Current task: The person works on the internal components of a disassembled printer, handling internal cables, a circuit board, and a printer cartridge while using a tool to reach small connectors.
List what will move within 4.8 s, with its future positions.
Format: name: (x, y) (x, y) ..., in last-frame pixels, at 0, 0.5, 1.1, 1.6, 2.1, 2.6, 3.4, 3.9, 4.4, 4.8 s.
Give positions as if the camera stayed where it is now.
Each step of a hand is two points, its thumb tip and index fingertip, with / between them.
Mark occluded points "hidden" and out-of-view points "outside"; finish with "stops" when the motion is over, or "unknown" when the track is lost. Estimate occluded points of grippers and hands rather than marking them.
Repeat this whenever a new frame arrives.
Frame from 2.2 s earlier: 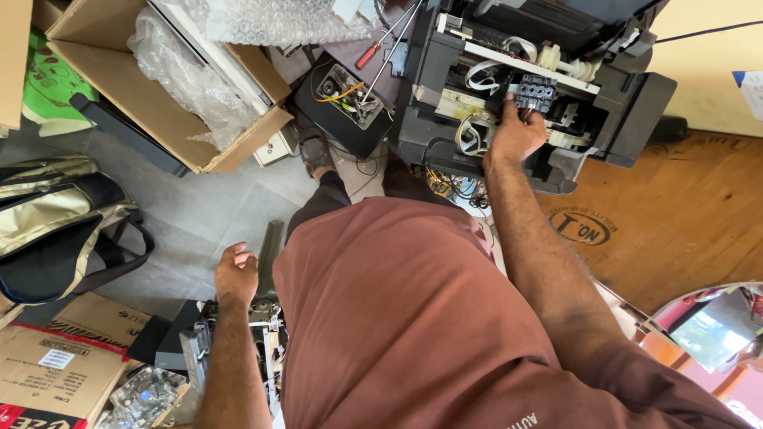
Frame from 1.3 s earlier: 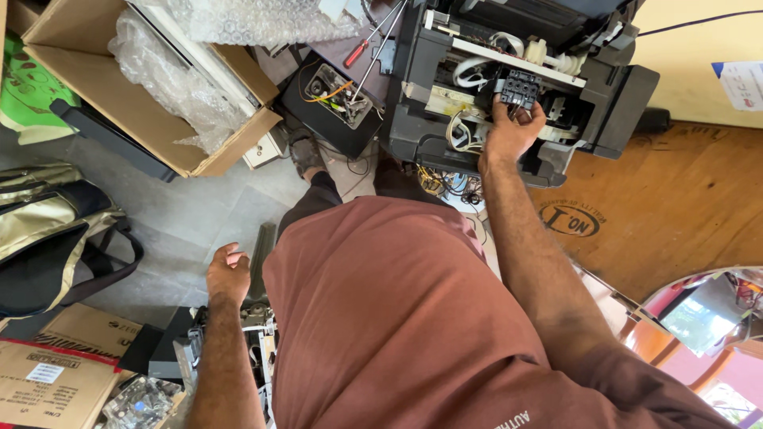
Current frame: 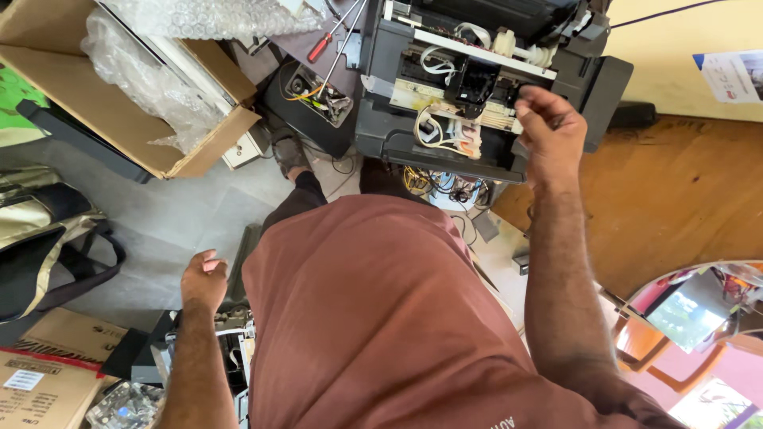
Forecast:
black print head cartridge: (477, 83) (477, 83) (469, 87) (468, 89) (470, 92) (476, 85) (482, 50) (455, 57) (438, 74) (438, 77)
metal tweezers: (499, 94) (488, 101) (503, 96) (510, 104) (509, 112) (498, 119) (478, 106) (472, 119) hidden hidden
left hand: (223, 262)/(212, 252) (227, 261)/(217, 250) (225, 276)/(214, 265) (231, 236)/(221, 223) (349, 160)/(345, 143) (456, 132)/(462, 70) (452, 90)/(471, 45) (446, 73)/(465, 39) (451, 91)/(460, 52) (460, 93)/(464, 52)
right hand: (519, 112)/(524, 96) (478, 96)/(484, 101) (488, 92)/(482, 112) (489, 98)/(488, 112) (487, 104)/(483, 107) (480, 103)/(480, 105) (469, 93)/(477, 84) (467, 107)/(470, 94) (469, 125)/(469, 121) (470, 129)/(471, 128)

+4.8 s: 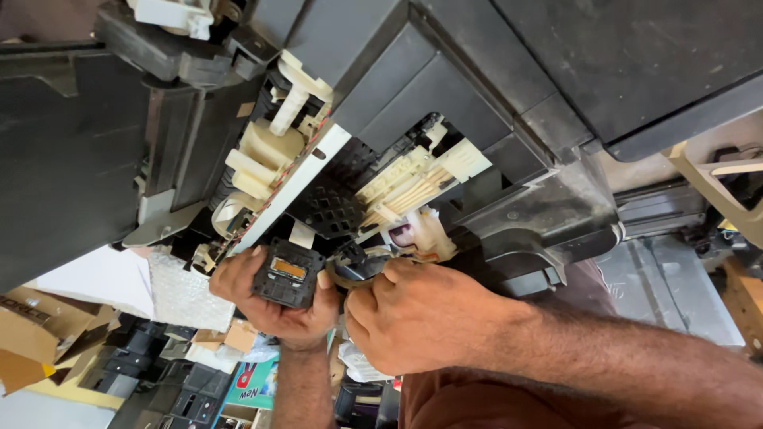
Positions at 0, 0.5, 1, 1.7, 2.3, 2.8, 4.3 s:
black print head cartridge: (288, 274) (286, 280) (282, 286) (285, 285) (295, 277) (299, 278) (309, 291)
left hand: (328, 273)/(258, 252) (327, 276)/(251, 259) (322, 282)/(245, 266) (324, 279)/(245, 265) (328, 261)/(262, 257) (332, 265)/(267, 256) (331, 285)/(284, 277)
right hand: (378, 321)/(392, 309) (386, 324)/(394, 305) (384, 323)/(392, 304) (390, 321)/(396, 303) (386, 323)/(390, 304) (391, 323)/(392, 306) (401, 319)/(412, 308)

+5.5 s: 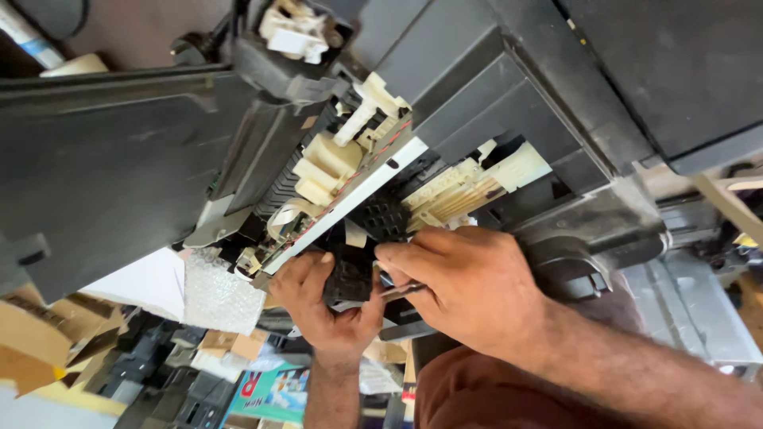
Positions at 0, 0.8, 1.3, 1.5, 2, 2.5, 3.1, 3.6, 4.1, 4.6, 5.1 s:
black print head cartridge: (348, 275) (404, 263) (399, 269) (400, 271) (394, 261) (388, 261) (385, 264) (383, 264) (384, 263) (377, 262) (378, 255)
metal tweezers: (403, 290) (456, 214) (450, 217) (445, 217) (430, 212) (437, 224) (430, 237) (432, 246) (425, 247) (448, 281) (446, 275)
left hand: (376, 280)/(330, 259) (423, 270)/(387, 245) (422, 272)/(382, 248) (422, 274)/(384, 247) (417, 269)/(382, 242) (412, 267)/(371, 243) (412, 271)/(368, 243) (411, 268)/(367, 242) (412, 270)/(367, 243) (405, 267)/(359, 240) (406, 262)/(361, 235)
right hand: (406, 282)/(390, 263) (425, 232)/(461, 207) (421, 241)/(452, 209) (420, 239)/(454, 209) (414, 234)/(439, 202) (423, 250)/(443, 206) (420, 260)/(439, 211) (418, 254)/(436, 208) (417, 255)/(436, 211) (447, 268)/(442, 250) (442, 266)/(436, 247)

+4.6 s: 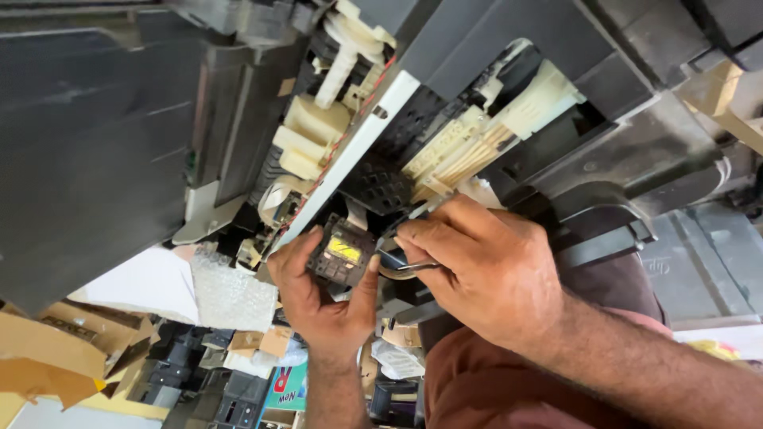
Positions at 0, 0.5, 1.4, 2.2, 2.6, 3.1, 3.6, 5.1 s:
black print head cartridge: (342, 253) (343, 245) hidden (353, 251) (418, 194) (414, 172) (410, 189) (371, 210)
metal tweezers: (417, 266) (415, 259) hidden (455, 274) (480, 232) (470, 196) (442, 192) (412, 222)
white flat ribbon cable: hidden hidden hidden hidden (327, 222) (327, 222) (327, 222) (399, 94)
left hand: (374, 255)/(319, 230) (375, 250)/(320, 224) (374, 254)/(299, 202) (362, 305)/(240, 270) (298, 364)/(260, 355) (317, 373)/(303, 365) (337, 332)/(328, 311) (407, 119)/(418, 113)
right hand: (416, 251)/(408, 231) (411, 250)/(401, 229) (375, 237)/(382, 206) (406, 230)/(415, 216) (429, 212)/(442, 189) (422, 183)/(435, 166) (405, 191)/(427, 172) (366, 218)/(395, 196)

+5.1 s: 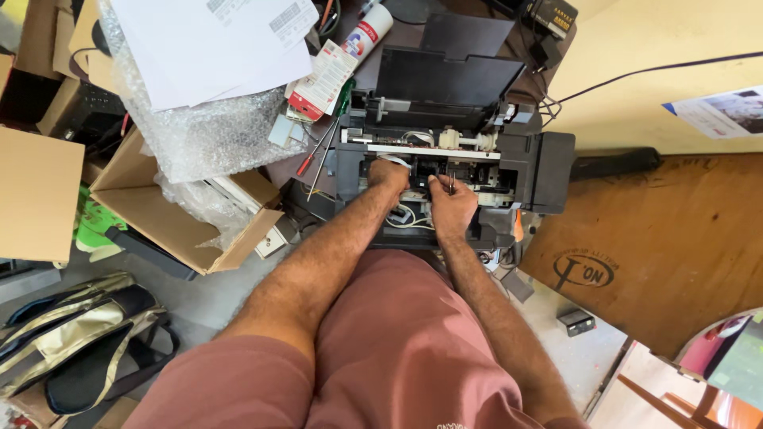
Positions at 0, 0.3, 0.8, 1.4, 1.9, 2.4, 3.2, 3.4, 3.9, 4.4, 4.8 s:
black print head cartridge: (422, 179) (424, 176) (426, 174) (427, 173) (431, 169) (430, 169) (477, 201) (490, 227) (497, 231) (491, 235) (482, 215)
metal tweezers: (451, 186) (453, 183) (445, 180) (446, 183) (448, 179) (447, 178) (515, 229) (535, 253) (544, 254) (539, 252) (519, 220)
left hand: (403, 170)/(405, 172) (408, 170)/(406, 172) (408, 169)/(404, 167) (408, 164)/(403, 168) (404, 167)/(401, 166) (399, 165)/(402, 164) (402, 162)/(401, 168) (403, 166)/(401, 171) (394, 168)/(390, 171) (389, 155)/(384, 160) (396, 173)/(389, 176)
right hand: (433, 177)/(438, 179) (434, 175)/(440, 177) (435, 173)/(444, 174) (437, 172)/(445, 173) (439, 172)/(445, 174) (439, 171)/(446, 173) (491, 210)/(494, 209) (505, 235)/(507, 234) (514, 242)/(517, 239) (508, 244)/(509, 240) (497, 216)/(496, 225)

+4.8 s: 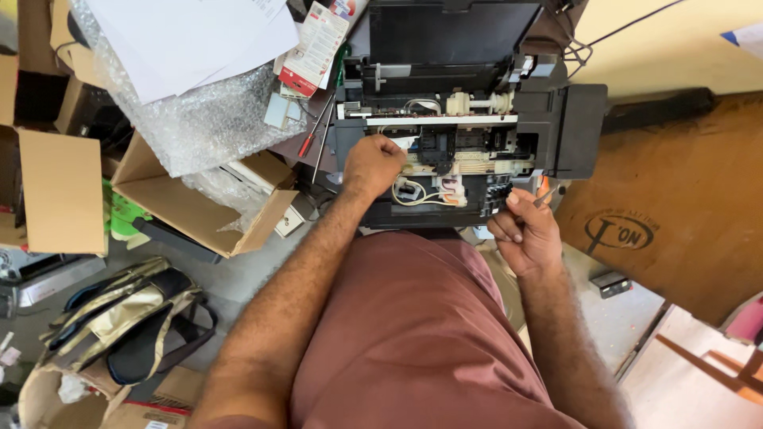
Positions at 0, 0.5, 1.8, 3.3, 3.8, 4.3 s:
black print head cartridge: (498, 197) (489, 202) (231, 289) (215, 173) (277, 130) (269, 131)
metal tweezers: (540, 200) (522, 189) (294, 242) (489, 252) (502, 297) (512, 330)
left hand: (403, 153)/(396, 157) (360, 194)/(355, 193) (277, 312)/(241, 295) (229, 178)/(225, 178) (278, 137)/(273, 140) (266, 142)/(264, 148)
right hand: (515, 197)/(514, 206) (507, 204)/(495, 204) (278, 258)/(274, 263) (456, 259)/(457, 248) (486, 358)/(486, 362) (493, 324)/(490, 325)

